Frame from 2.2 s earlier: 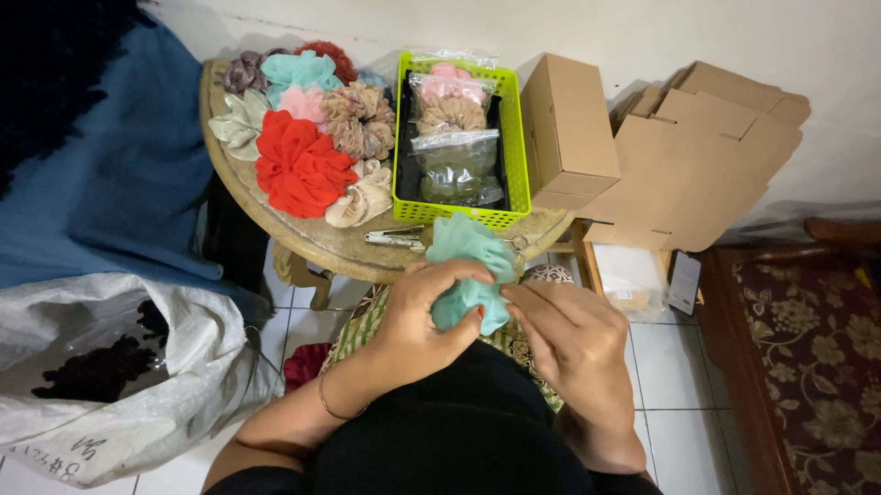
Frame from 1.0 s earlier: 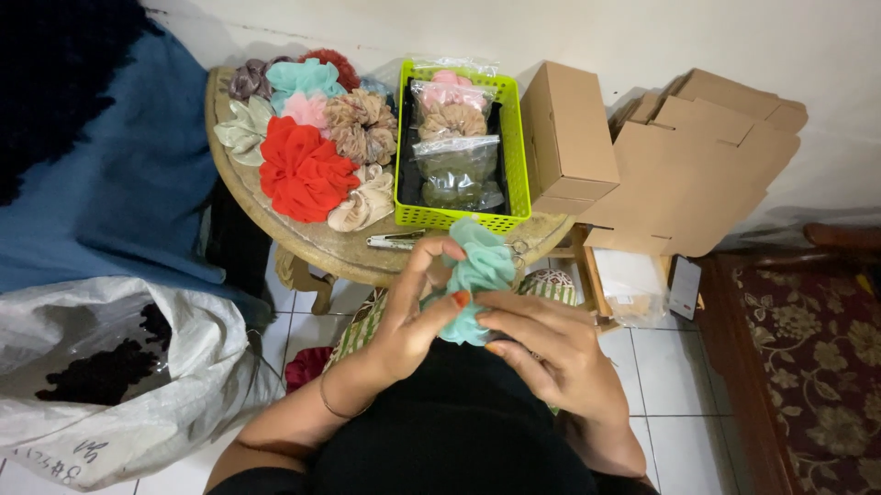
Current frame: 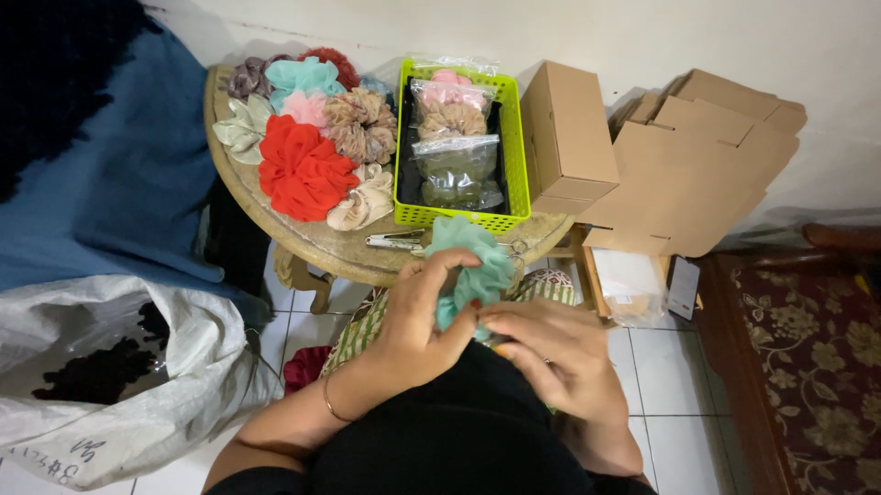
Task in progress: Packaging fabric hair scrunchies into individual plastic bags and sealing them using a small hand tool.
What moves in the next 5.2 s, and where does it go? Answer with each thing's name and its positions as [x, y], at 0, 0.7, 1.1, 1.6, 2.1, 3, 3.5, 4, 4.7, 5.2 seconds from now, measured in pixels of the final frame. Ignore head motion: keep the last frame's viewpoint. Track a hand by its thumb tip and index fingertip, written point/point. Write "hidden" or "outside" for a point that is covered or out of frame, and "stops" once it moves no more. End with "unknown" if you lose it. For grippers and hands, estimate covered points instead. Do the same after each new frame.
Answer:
mint green chiffon scrunchie: [472, 274] [475, 280] [472, 277] [474, 277] [475, 281] [473, 277] [472, 277] [476, 287] stops
black thread snips: hidden [513, 327] [511, 311] [513, 323] [539, 312] hidden hidden [510, 322] [516, 314] [512, 322]
left hand: [470, 309]/[478, 264] [465, 303]/[472, 253] [469, 302]/[468, 247] [465, 290]/[467, 251] [472, 297]/[476, 246] [471, 307]/[467, 232] [466, 309]/[471, 239] [472, 308]/[472, 241] [467, 313]/[478, 242] [471, 307]/[484, 235]
right hand: [499, 342]/[491, 322] [496, 339]/[491, 311] [498, 321]/[499, 295] [499, 341]/[497, 312] [513, 313]/[502, 289] [494, 312]/[495, 288] [497, 318]/[497, 298] [500, 339]/[498, 308] [502, 329]/[501, 301] [512, 314]/[502, 306]

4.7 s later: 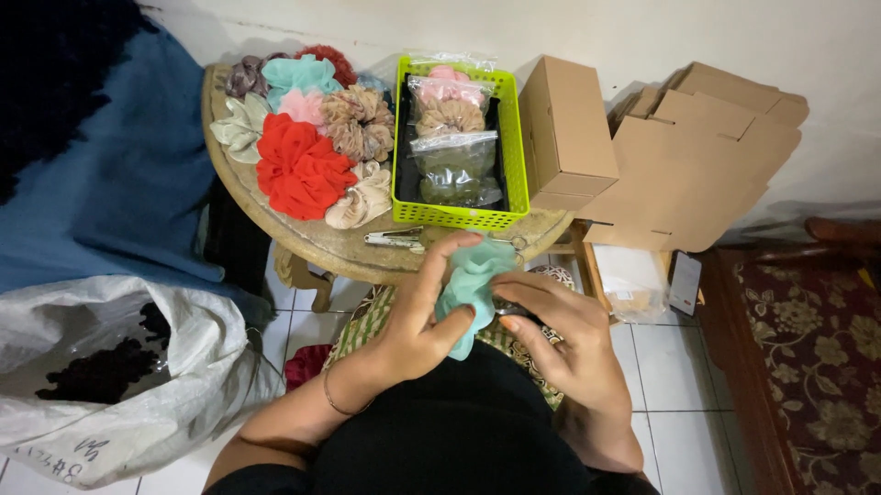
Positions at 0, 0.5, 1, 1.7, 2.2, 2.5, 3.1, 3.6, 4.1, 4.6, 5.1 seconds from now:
mint green chiffon scrunchie: [471, 289] [472, 287] [477, 278] [481, 282] [475, 272] [478, 270] [479, 276] [479, 278] [469, 266] [358, 216] [338, 207]
black thread snips: [513, 311] [510, 319] [506, 327] [536, 308] [531, 314] [528, 318] [522, 324] [497, 345] [520, 319] [526, 246] [500, 234]
left hand: [464, 311]/[475, 239] [468, 304]/[480, 232] [473, 296]/[475, 236] [474, 314]/[489, 260] [478, 313]/[493, 266] [481, 321]/[502, 272] [476, 322]/[480, 263] [461, 311]/[473, 267] [456, 307]/[456, 253] [361, 229]/[325, 167] [316, 211]/[312, 182]
right hand: [499, 326]/[498, 299] [509, 311]/[499, 303] [496, 342]/[488, 315] [507, 323]/[507, 295] [502, 317]/[499, 299] [501, 316]/[504, 294] [507, 341]/[508, 311] [488, 357]/[480, 327] [502, 325]/[499, 306] [515, 252]/[512, 218] [437, 246]/[434, 230]

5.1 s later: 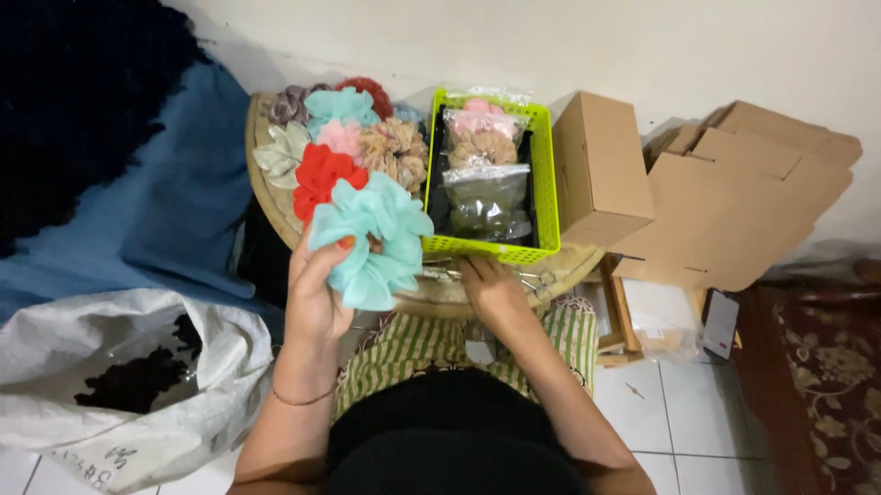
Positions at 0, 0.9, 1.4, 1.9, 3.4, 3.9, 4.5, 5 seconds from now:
mint green chiffon scrunchie: [370, 239] [440, 242] [444, 220] [497, 244] [467, 174] [471, 172] [477, 192] [549, 131]
clear plastic bag: hidden hidden hidden hidden [651, 316] [671, 309] [765, 196] [585, 150]
black thread snips: [534, 266] [503, 239] stops
left hand: [350, 243]/[347, 213] [425, 235]/[428, 204] [461, 236]/[439, 185] [487, 238]/[493, 222] [464, 162]/[453, 148] [470, 159]/[458, 147] [458, 175]/[471, 163] [562, 118]/[567, 106]
right hand: [463, 275]/[460, 259] [656, 308]/[655, 293] [673, 297]/[670, 285] [501, 273]/[522, 197] [653, 310]/[662, 311] [690, 293]/[694, 293] [778, 189]/[786, 179] [593, 128]/[592, 128]

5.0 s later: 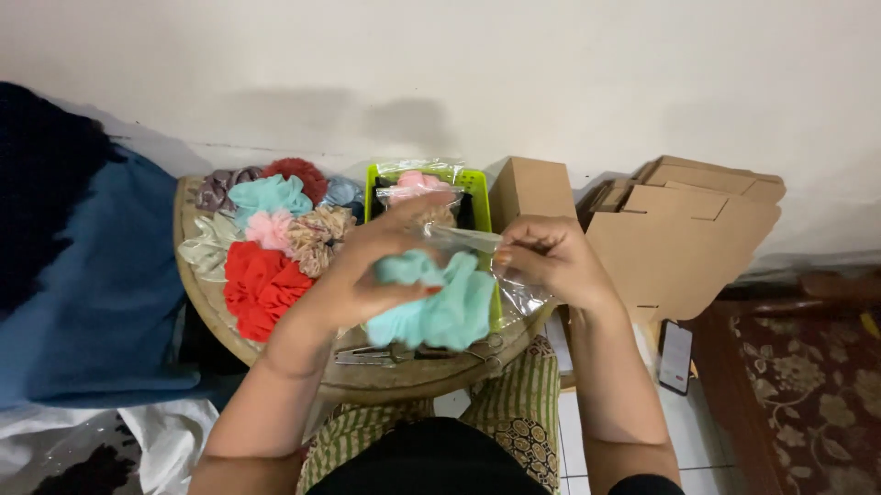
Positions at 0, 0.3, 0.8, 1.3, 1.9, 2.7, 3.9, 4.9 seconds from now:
mint green chiffon scrunchie: [432, 301] [451, 262] [461, 264] [568, 295] [478, 303] [440, 297] [509, 270] [477, 297]
clear plastic bag: [493, 272] [473, 239] [475, 234] [454, 250] [464, 248] [466, 259] [436, 296] [439, 307]
left hand: [442, 290]/[450, 269] [457, 239]/[453, 235] [463, 237]/[459, 242] [429, 230]/[414, 166] [447, 255]/[451, 224] [431, 246]/[451, 243] [460, 290]/[465, 259] [461, 290]/[499, 251]
right hand: [498, 249]/[496, 250] [535, 250]/[545, 228] [456, 292]/[525, 228] [562, 312]/[588, 274] [489, 306]/[480, 274] [477, 290]/[449, 275] [509, 278]/[542, 272] [499, 284]/[481, 272]

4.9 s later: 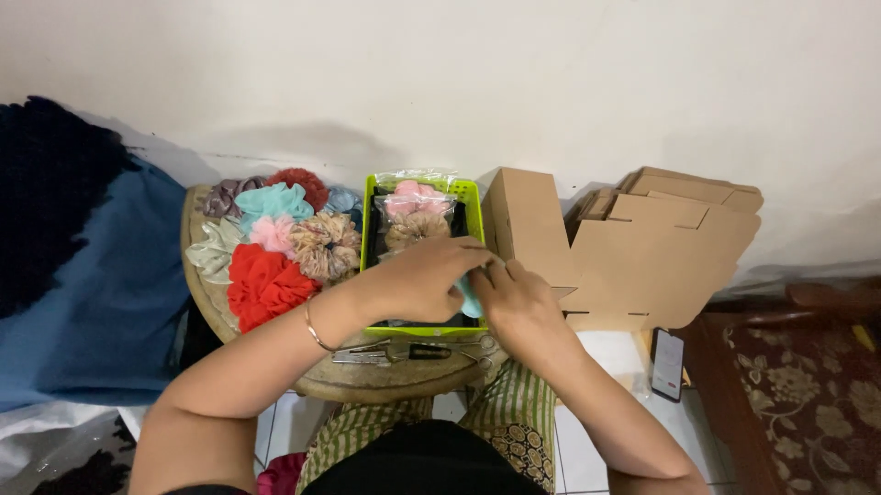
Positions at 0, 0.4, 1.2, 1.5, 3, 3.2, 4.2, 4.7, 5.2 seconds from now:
mint green chiffon scrunchie: [469, 296] [469, 292] [469, 283] [459, 309] [460, 322] [452, 320] [452, 318] [465, 298] [467, 300]
clear plastic bag: [434, 305] [436, 298] [440, 284] [441, 304] [431, 320] [432, 318] [484, 315] [482, 297] [492, 303]
left hand: [453, 287]/[489, 252] [477, 271]/[518, 249] [426, 250]/[414, 224] [408, 242]/[440, 242] [465, 271]/[487, 276] [487, 272]/[489, 281] [513, 268]/[515, 242] [469, 316]/[456, 255] [473, 328]/[470, 272]
right hand: [490, 283]/[473, 273] [476, 294]/[488, 295] [497, 273]/[495, 239] [480, 314]/[470, 281] [497, 304]/[492, 282] [494, 308]/[481, 288] [464, 311]/[471, 276] [483, 305]/[489, 260] [500, 325]/[497, 282]

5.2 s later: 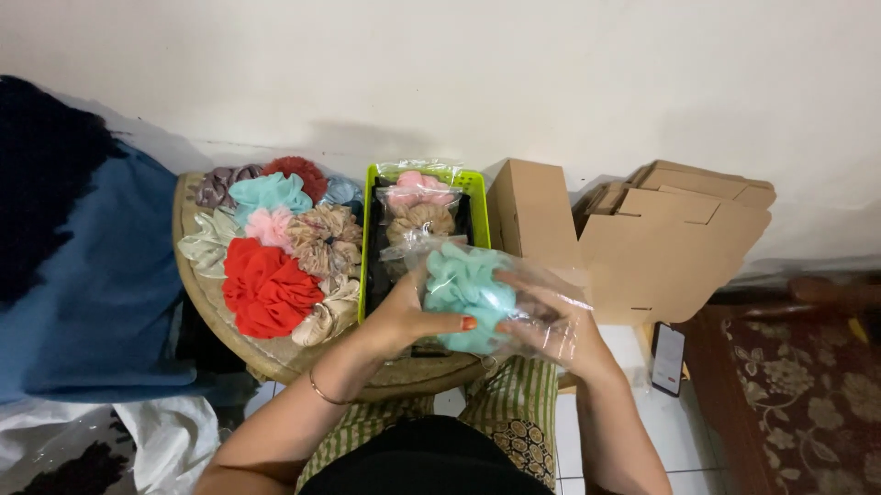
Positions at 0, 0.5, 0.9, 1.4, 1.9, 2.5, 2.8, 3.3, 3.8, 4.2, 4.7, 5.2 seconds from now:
mint green chiffon scrunchie: [469, 296] [445, 272] [427, 264] [433, 273] [421, 287] [413, 394] [413, 394] [428, 407] [403, 353] [409, 355] [411, 353] [403, 347]
clear plastic bag: [496, 300] [467, 275] [445, 262] [446, 264] [419, 277] [413, 384] [413, 384] [427, 400] [400, 340] [405, 340] [410, 340] [405, 334]
left hand: [476, 325]/[472, 265] [456, 291]/[456, 251] [412, 278]/[431, 248] [433, 303]/[429, 257] [426, 316]/[399, 201] [405, 270]/[407, 248] [369, 366]/[368, 338] [443, 424]/[446, 379] [416, 340]/[410, 308] [409, 313]/[413, 295] [414, 309]/[412, 279] [407, 292]/[406, 277]
right hand: [503, 321]/[500, 276] [535, 303]/[528, 263] [523, 314]/[528, 306] [466, 281]/[484, 231] [467, 264]/[463, 259] [453, 300]/[469, 252] [472, 333]/[466, 320] [438, 345]/[424, 350] [518, 320]/[513, 258] [457, 303]/[460, 300] [468, 299]/[474, 295] [456, 298]/[464, 288]

